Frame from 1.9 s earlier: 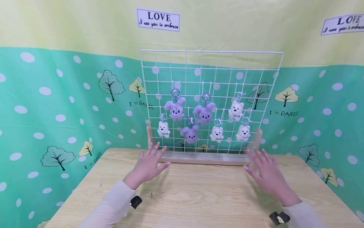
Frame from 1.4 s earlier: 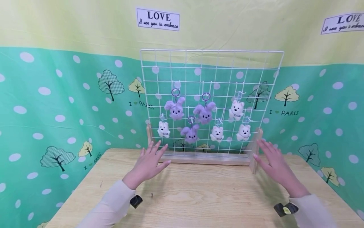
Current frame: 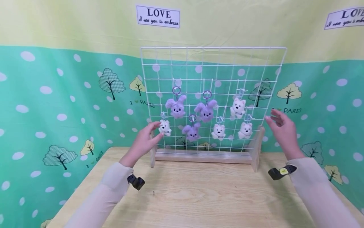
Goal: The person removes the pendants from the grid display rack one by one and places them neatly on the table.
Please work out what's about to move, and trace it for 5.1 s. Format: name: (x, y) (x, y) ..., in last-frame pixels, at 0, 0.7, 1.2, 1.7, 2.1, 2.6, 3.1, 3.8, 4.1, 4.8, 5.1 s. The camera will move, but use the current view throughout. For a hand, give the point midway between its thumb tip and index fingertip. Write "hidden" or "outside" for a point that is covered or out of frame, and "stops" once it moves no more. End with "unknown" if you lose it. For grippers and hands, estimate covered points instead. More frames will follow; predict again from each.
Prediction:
left hand: (160, 128) (159, 116) (161, 116) stops
right hand: (270, 112) (265, 110) (262, 110) (261, 111) stops

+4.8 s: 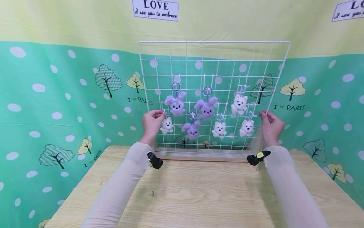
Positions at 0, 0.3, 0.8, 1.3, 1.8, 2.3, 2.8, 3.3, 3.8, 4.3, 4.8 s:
white plush bear keychain: (167, 125) (167, 126) (167, 127) (166, 129) (167, 137) (166, 147) (164, 163) (164, 178) (165, 184) (167, 180) (168, 178)
left hand: (162, 113) (162, 113) (163, 113) (162, 115) (163, 124) (161, 136) (160, 152) (160, 167) (162, 172) (165, 168) (167, 164)

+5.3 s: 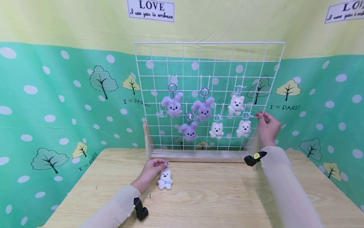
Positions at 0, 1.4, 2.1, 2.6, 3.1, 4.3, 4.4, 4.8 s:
left hand: (164, 165) (162, 136) (159, 96) (166, 88) (168, 86) (166, 86) (165, 86) (168, 88)

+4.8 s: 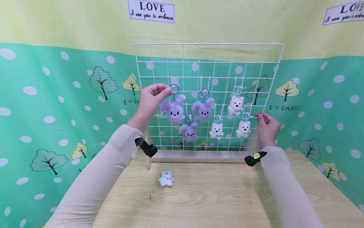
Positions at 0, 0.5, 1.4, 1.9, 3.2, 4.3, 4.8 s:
purple plush bunny keychain: (175, 111) (177, 129) (181, 161) (180, 176) (183, 182) (183, 178) (184, 178)
left hand: (168, 88) (171, 106) (174, 144) (174, 161) (178, 168) stops

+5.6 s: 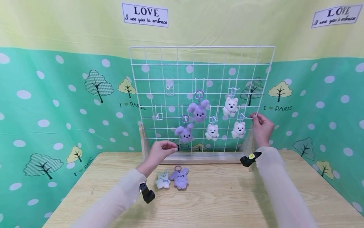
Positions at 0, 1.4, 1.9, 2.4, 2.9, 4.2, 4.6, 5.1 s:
purple plush bunny keychain: (185, 134) (186, 134) (186, 134) (185, 134) (188, 135) (198, 174) (198, 186) (199, 189)
left hand: (174, 149) (180, 118) (181, 117) (181, 117) (183, 118) (195, 157) (197, 170) (198, 173)

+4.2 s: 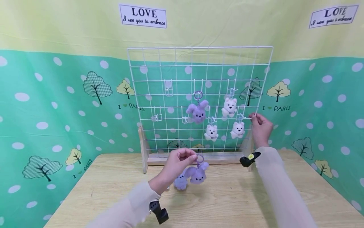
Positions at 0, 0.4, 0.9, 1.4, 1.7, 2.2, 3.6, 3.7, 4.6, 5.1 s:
purple plush bunny keychain: (197, 175) (198, 187) (199, 190) (199, 183) (199, 180) stops
left hand: (195, 158) (197, 171) (197, 174) (197, 164) (197, 162) (195, 163) (189, 111) (188, 107) (193, 93) (193, 93)

